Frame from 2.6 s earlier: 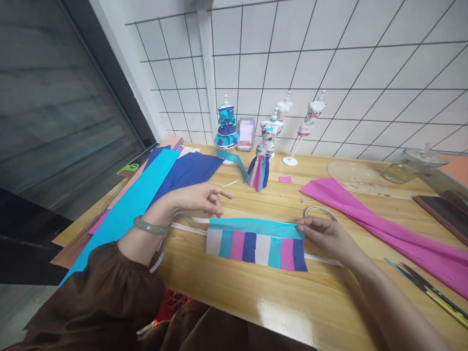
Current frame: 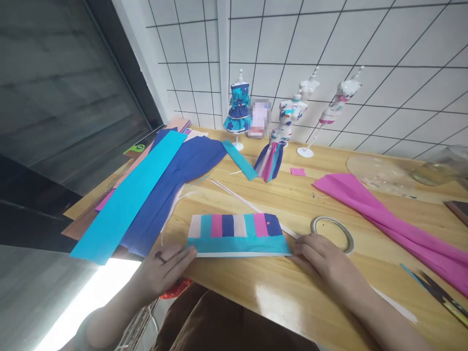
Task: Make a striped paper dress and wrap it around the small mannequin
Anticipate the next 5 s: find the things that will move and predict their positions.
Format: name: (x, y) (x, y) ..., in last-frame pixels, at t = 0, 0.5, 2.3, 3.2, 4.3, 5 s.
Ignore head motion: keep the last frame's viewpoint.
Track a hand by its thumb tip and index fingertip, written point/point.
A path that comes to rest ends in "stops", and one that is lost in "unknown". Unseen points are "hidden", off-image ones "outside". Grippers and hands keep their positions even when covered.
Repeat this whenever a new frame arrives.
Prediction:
striped paper panel with teal band: (238, 235) (235, 236) (229, 240) (227, 242) (225, 243) (232, 245)
black and yellow thread snips: (443, 295) (443, 295) hidden (328, 301) (325, 310) (346, 308)
thin white tape backing strip: (219, 254) (218, 254) (187, 264) (185, 269) (182, 267) (198, 266)
tiny teal paper scrap: hidden hidden hidden hidden (290, 267) (264, 234)
left hand: (178, 263)/(198, 252) (173, 263)/(191, 248) (274, 261)/(290, 252) (276, 266)/(288, 256) (284, 268)/(283, 254) (268, 239)/(267, 247)
right hand: (295, 257)/(291, 253) (298, 268)/(294, 246) unknown

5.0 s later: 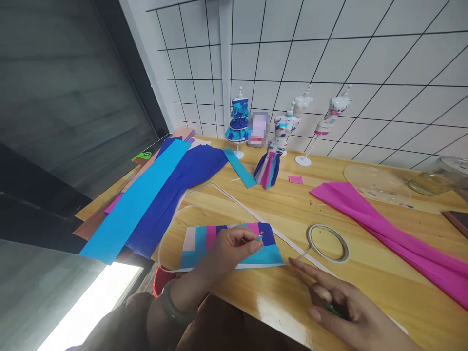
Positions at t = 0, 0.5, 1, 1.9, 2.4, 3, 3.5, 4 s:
thin white tape backing strip: (183, 270) (183, 270) (183, 270) (197, 239) (199, 257) (200, 259) (201, 261) (205, 263)
tiny teal paper scrap: (260, 238) (187, 198) (161, 208) (165, 235) (177, 241) (173, 239) (174, 234) (174, 232)
left hand: (263, 242)/(262, 250) (189, 206)/(191, 203) (168, 214)/(165, 210) (171, 250)/(170, 237) (191, 272)/(182, 242) (188, 266)/(176, 240) (183, 260)/(176, 236) (182, 258)/(175, 233)

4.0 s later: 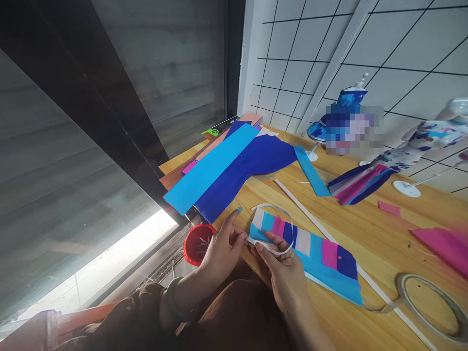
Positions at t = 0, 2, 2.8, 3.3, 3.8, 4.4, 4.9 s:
striped paper panel with teal band: (306, 253) (288, 235) (290, 237) (293, 239) (295, 227) (291, 229) (290, 229)
thin white tape backing strip: (276, 252) hidden hidden outside stops
tiny teal paper scrap: (239, 209) (227, 200) (234, 202) (237, 205) (246, 202) (242, 199) (238, 197)
left hand: (244, 235)/(239, 211) (243, 219)/(225, 200) (240, 225)/(231, 204) (239, 225)/(234, 207) (244, 219)/(243, 202) (240, 215)/(240, 200) (239, 216)/(238, 199)

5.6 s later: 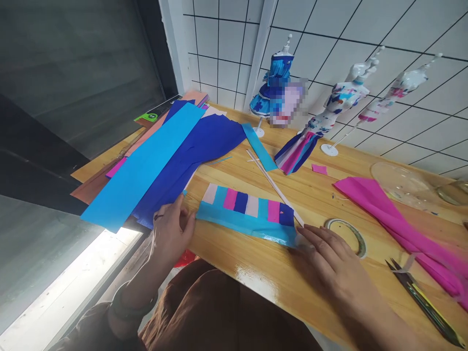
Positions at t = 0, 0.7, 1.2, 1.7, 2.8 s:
long white paper strip: (289, 206) (289, 206) (289, 206) (289, 206) (322, 253)
tiny teal paper scrap: (184, 193) (185, 193) (186, 192) (186, 190) (216, 211)
left hand: (193, 213)/(185, 194) (194, 212)/(185, 194) (192, 212)/(187, 196) (191, 212)/(185, 192) (213, 223)/(214, 217)
right hand: (304, 256)/(296, 246) (305, 255)/(298, 248) (309, 265)/(293, 251) (313, 272)/(293, 253) (361, 290)/(355, 275)

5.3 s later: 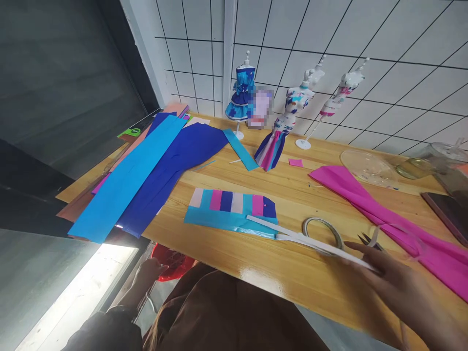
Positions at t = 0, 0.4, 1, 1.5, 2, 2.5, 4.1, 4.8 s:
long white paper strip: (318, 245) (285, 229) (185, 247) (190, 241) (189, 246) (202, 260) outside (256, 302)
right hand: (343, 257)/(343, 251) (277, 235)/(282, 269) (158, 277)/(166, 262) (164, 273)/(173, 255) (162, 286)/(172, 260) (189, 292)/(188, 281) (334, 340)/(309, 324) (291, 240)/(284, 232)

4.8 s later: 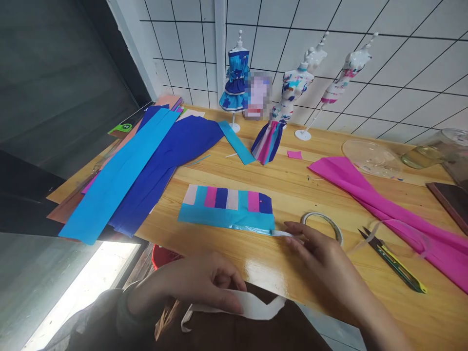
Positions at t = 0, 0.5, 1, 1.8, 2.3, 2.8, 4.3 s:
long white paper strip: (249, 305) (238, 295) (226, 297) (242, 269) (243, 259) (236, 259) (222, 232)
left hand: (245, 316)/(245, 301) (237, 303)/(236, 282) (220, 334)/(239, 279) (191, 278)/(204, 251) (193, 245)/(194, 248) (186, 237)/(182, 247) (180, 221)/(175, 229)
right hand: (288, 237)/(281, 229) (307, 239)/(304, 232) (235, 280)/(221, 289) (299, 279)/(291, 270) unknown

